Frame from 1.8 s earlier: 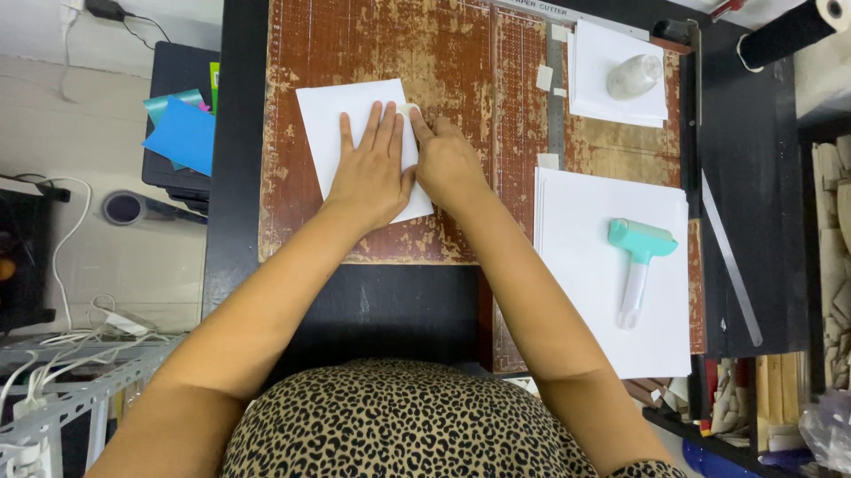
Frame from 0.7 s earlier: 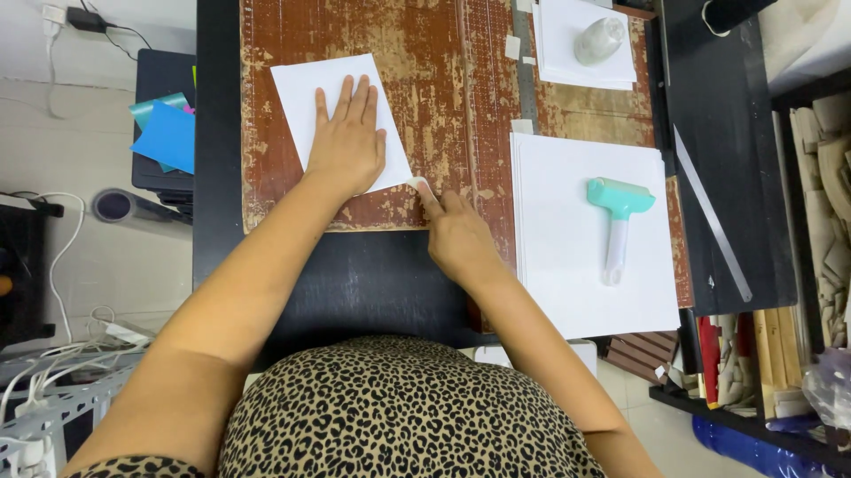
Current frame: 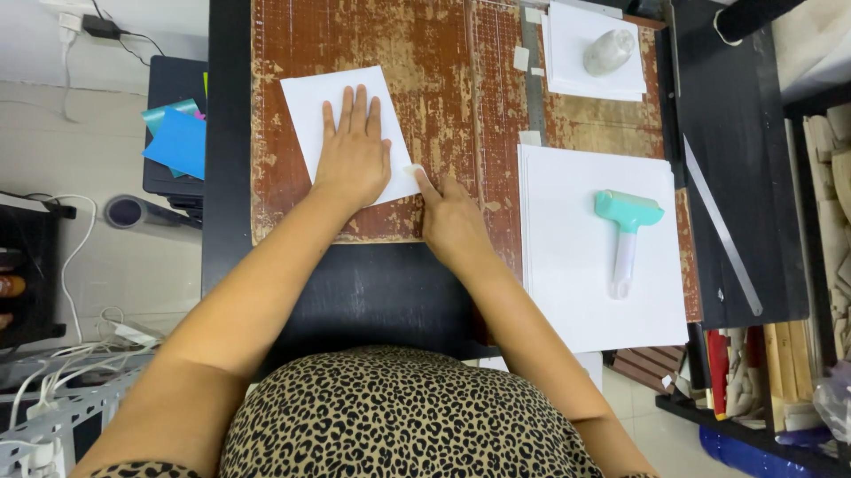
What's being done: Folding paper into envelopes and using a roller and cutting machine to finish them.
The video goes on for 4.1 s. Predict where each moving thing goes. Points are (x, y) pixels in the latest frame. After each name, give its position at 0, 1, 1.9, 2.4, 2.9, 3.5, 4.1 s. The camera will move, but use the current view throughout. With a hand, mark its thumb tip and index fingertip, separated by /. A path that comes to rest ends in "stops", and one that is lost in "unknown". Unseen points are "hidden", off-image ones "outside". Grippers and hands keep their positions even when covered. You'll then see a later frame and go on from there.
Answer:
white paper envelope: (350, 138) (355, 153) (399, 209) (423, 215) (433, 218) (442, 207) (447, 213)
white bone folder: (424, 183) (476, 140) (495, 157) stops
left hand: (388, 140)/(375, 98) (370, 155)/(326, 66) (339, 180)/(338, 169) (359, 161)/(368, 165) (366, 163)/(377, 162) (404, 232)/(402, 178) (407, 245)/(410, 189)
right hand: (434, 203)/(421, 169) (472, 163)/(473, 130) (490, 192)/(488, 198) (514, 196)/(509, 203) (530, 189)/(521, 193) (517, 217)/(525, 168) (546, 162)/(529, 171)

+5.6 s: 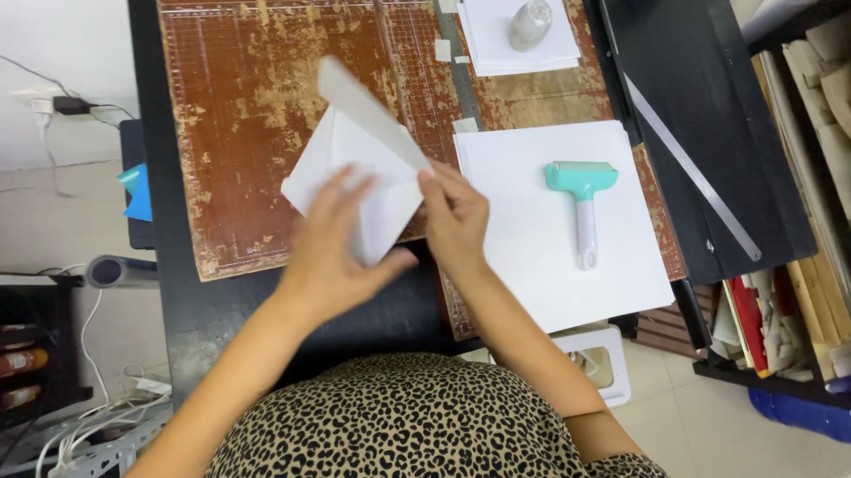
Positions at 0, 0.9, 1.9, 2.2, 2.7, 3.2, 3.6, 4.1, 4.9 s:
white paper envelope: (362, 173) (345, 280) (345, 277) (346, 275) (345, 271) (345, 273) (355, 278) (351, 284) (286, 181)
left hand: (412, 260)/(375, 180) (313, 235)/(333, 227) (334, 229)/(335, 232) (319, 222)/(323, 229) (319, 225)/(326, 228) (320, 229)/(331, 234) (331, 232)/(331, 232) (330, 234)/(337, 236) (309, 226)/(308, 230)
right hand: (425, 175)/(421, 161) (331, 220)/(329, 216) (343, 218)/(343, 226) (344, 226)/(347, 214) (339, 225)/(343, 222) (341, 244)/(343, 234) (351, 236)/(353, 228) (351, 235)/(348, 235) (341, 176)/(329, 180)

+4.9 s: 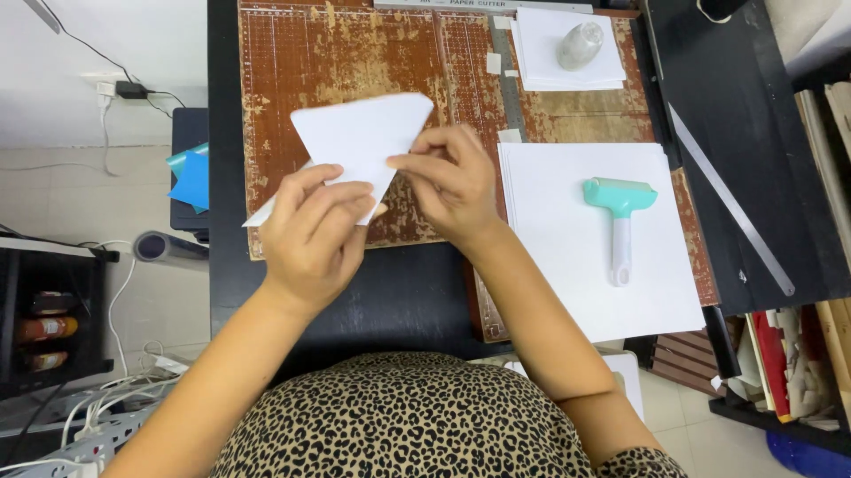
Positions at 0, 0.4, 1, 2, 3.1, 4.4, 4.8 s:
white paper envelope: (352, 159) (336, 159) (335, 159) (335, 159) (335, 159) (336, 168) (340, 172)
white bone folder: (461, 157) (461, 157) (461, 157) (387, 162) (418, 231) (403, 136) (433, 163)
left hand: (370, 202)/(370, 205) (389, 204)/(382, 196) (378, 166)/(384, 126) (378, 161)/(380, 123) (381, 154)/(365, 109) (368, 178)/(318, 100) (361, 165)/(304, 97)
right hand: (403, 159)/(392, 162) (392, 166)/(381, 167) (383, 186)/(376, 164) (401, 178)/(391, 149) (430, 251)/(414, 217) (402, 157)/(395, 129) (440, 181)/(425, 155)

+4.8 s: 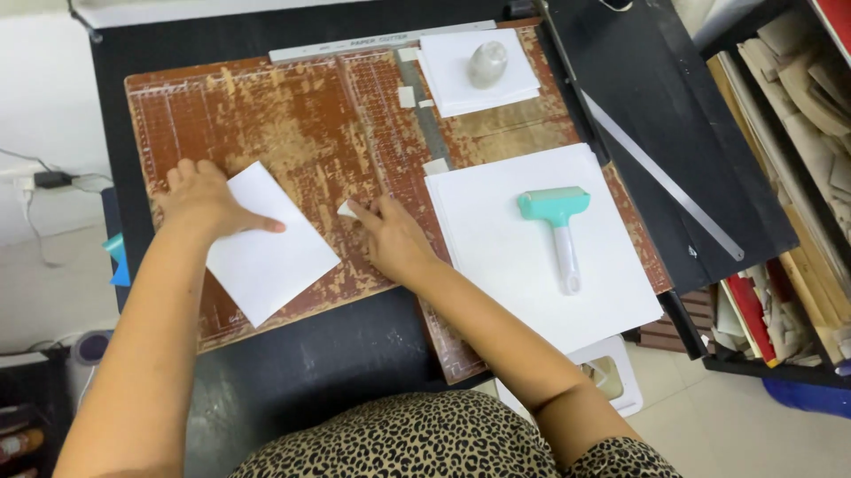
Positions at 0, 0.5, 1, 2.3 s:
white paper envelope: (263, 243) (291, 188) (476, 48) (467, 66)
white bone folder: (358, 215) (376, 227) stops
clear glass paperweight: (487, 65) (487, 68) (519, 76) (480, 64)
left hand: (283, 233)/(209, 175) (267, 134)/(260, 138) (443, 31)/(419, 53) (455, 117)/(436, 83)
right hand: (371, 228)/(350, 206) (469, 91)/(505, 37) (491, 83)/(524, 50) (498, 120)/(521, 74)

